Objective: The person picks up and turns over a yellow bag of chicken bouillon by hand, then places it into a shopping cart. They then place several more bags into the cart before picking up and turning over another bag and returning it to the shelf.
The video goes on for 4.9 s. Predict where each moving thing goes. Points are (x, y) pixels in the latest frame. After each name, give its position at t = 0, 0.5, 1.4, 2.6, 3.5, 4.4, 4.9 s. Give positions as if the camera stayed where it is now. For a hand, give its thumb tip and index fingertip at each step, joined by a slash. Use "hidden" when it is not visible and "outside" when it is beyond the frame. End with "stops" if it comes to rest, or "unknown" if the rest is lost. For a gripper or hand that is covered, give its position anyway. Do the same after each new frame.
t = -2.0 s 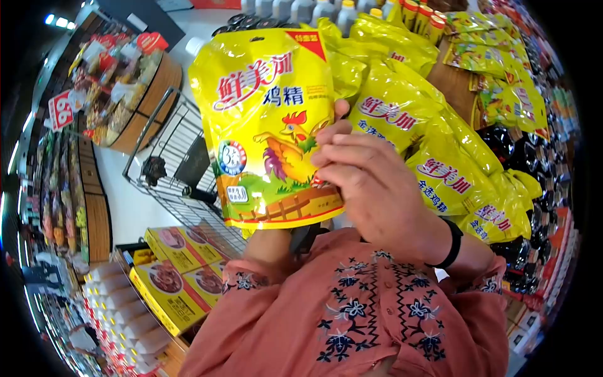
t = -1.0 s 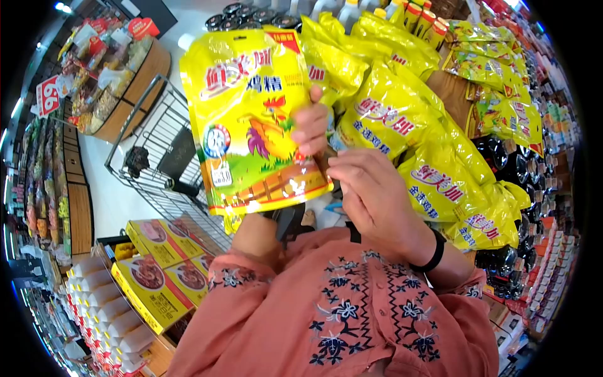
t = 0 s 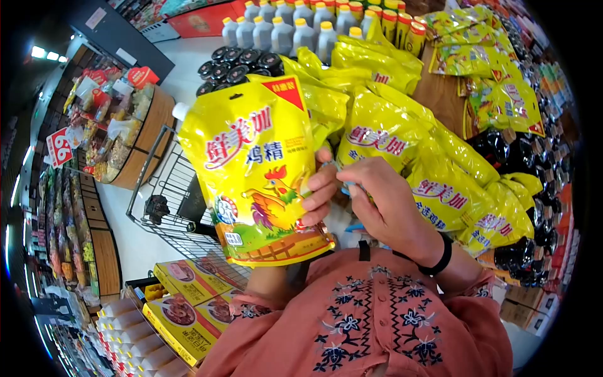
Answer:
yellow spouted chicken bouillon bag: (256, 174) (261, 175) (355, 150) (358, 152) (235, 228) (253, 251) (256, 248)
left hand: (286, 157)/(333, 153) (285, 160)/(335, 159) (302, 152)/(311, 149) (301, 157)/(317, 158) (222, 228)/(220, 222) (251, 266)/(251, 268) (275, 261)/(267, 260)
right hand: (354, 190)/(349, 177) (355, 192)/(349, 177) (378, 179)/(362, 172) (390, 166)/(374, 157) (268, 226)/(266, 220) (300, 214)/(298, 209) (349, 198)/(345, 191)

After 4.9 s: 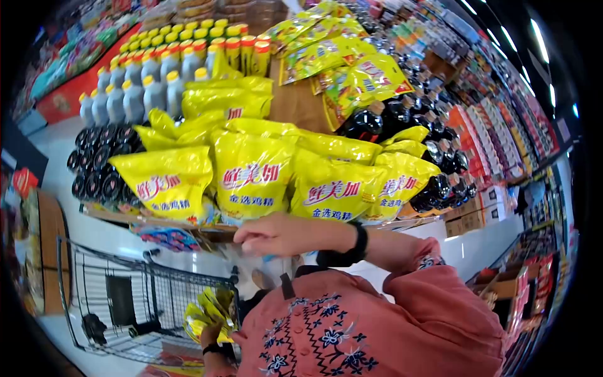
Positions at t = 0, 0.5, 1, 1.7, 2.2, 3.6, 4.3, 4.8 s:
yellow spouted chicken bouillon bag: (199, 322) (162, 297) stops
yellow spouted chicken bouillon bag: (366, 85) (366, 85) (361, 76) (317, 78) (271, 104) (217, 173) (163, 237) (166, 291)
left hand: (222, 324)/(215, 327) (199, 309)/(197, 323) (216, 296)/(213, 303) (306, 163)/(264, 108) (304, 157)/(278, 136) (256, 245)/(224, 213) (190, 309)/(169, 278) (144, 355)/(127, 336)
right hand: (250, 245)/(243, 240) (398, 63)/(402, 67) (384, 57)/(380, 59) (388, 14)/(367, 15) (373, 24)/(355, 39) (260, 85)/(252, 91) (121, 204)/(140, 201) (145, 308)/(148, 295)

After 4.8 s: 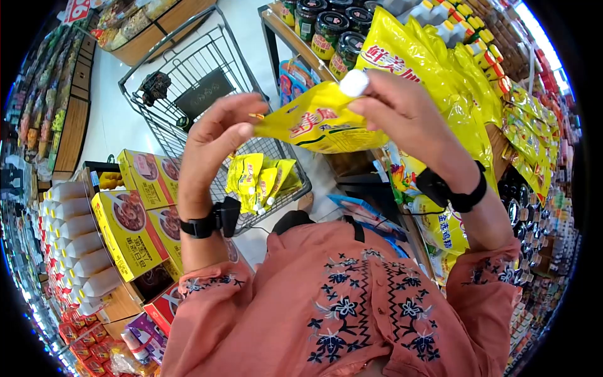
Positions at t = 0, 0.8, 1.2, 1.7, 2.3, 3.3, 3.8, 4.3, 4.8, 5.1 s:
yellow spouted chicken bouillon bag: (320, 121) (229, 148) (246, 166) hidden hidden hidden hidden hidden hidden hidden
left hand: (254, 129)/(257, 101) (225, 157)/(224, 157) (244, 179)/(240, 178) (275, 146)/(271, 147) (318, 148)/(314, 145) (321, 163)/(316, 161) (482, 164)/(480, 151) (534, 158)/(538, 149) (529, 150)/(530, 148) (530, 149)/(535, 143)
right hand: (355, 105)/(362, 104) (363, 128)/(356, 121) (443, 143)/(433, 141) (555, 179)/(552, 186) (542, 160)/(546, 168) (536, 163)/(536, 169) (538, 164)/(536, 169) (542, 169)/(539, 171) (537, 168)/(536, 167) (546, 161)/(543, 160)

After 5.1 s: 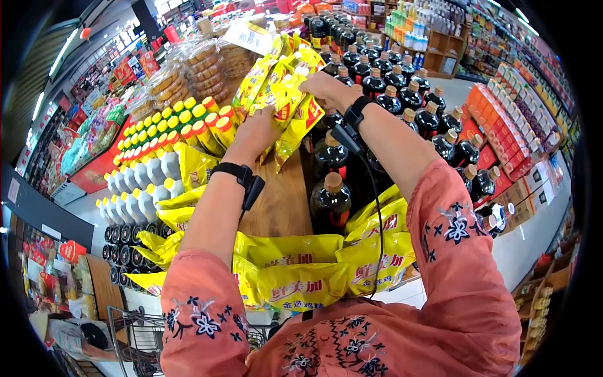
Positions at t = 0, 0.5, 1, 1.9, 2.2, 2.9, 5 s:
bunch of yellow bouillon bags: (292, 115) (272, 124) (264, 140) (170, 245) (143, 281) (175, 363) hidden
left hand: (273, 122)/(270, 108) (249, 108)/(246, 104) (268, 105)/(244, 110) unknown
right hand: (298, 86)/(299, 89) (275, 88)/(272, 92) (262, 81)/(255, 108) unknown

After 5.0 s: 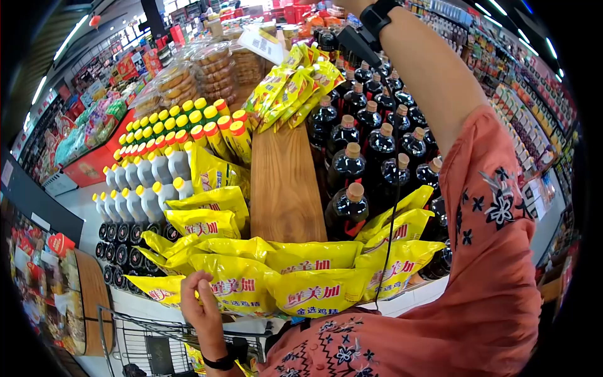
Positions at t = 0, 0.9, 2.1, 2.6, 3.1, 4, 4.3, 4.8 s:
bunch of yellow bouillon bags: (281, 96) (262, 101) (265, 98) (273, 96) (275, 103) (253, 99) (219, 132) (149, 349)
left hand: (204, 280)/(205, 274) (196, 256)/(197, 246) (203, 263)/(207, 256) (207, 260)/(210, 254) (208, 258)/(211, 254) (213, 304)/(215, 299) (221, 332)/(223, 325) outside/(205, 375)
right hand: outside (273, 79)/(278, 76) (288, 81)/(298, 86) (289, 76)/(306, 72) (293, 86)/(300, 86) (262, 38)/(262, 45) (256, 40)/(246, 28) (39, 315)/(46, 300)

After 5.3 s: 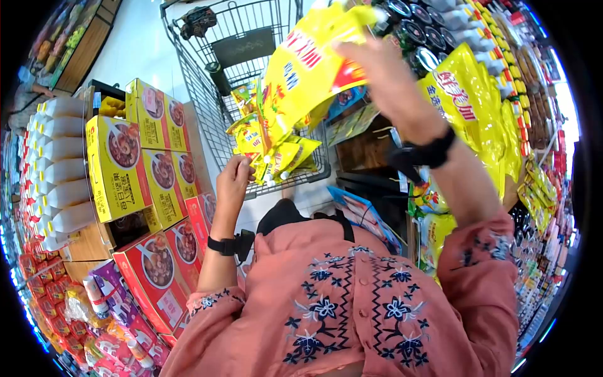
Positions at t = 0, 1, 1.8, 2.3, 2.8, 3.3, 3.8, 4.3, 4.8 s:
bunch of yellow bouillon bags: (306, 75) (277, 101) (277, 101) (277, 101) (277, 101) hidden hidden hidden hidden
left hand: (246, 161)/(250, 163) (276, 149)/(272, 148) (485, 212)/(481, 210) (509, 204)/(505, 204) (519, 174)/(515, 175) (521, 160)/(515, 160) (521, 144)/(511, 141) (517, 144)/(508, 141) (509, 141)/(500, 138)
right hand: (350, 55)/(334, 47) (305, 135)/(307, 138) unknown

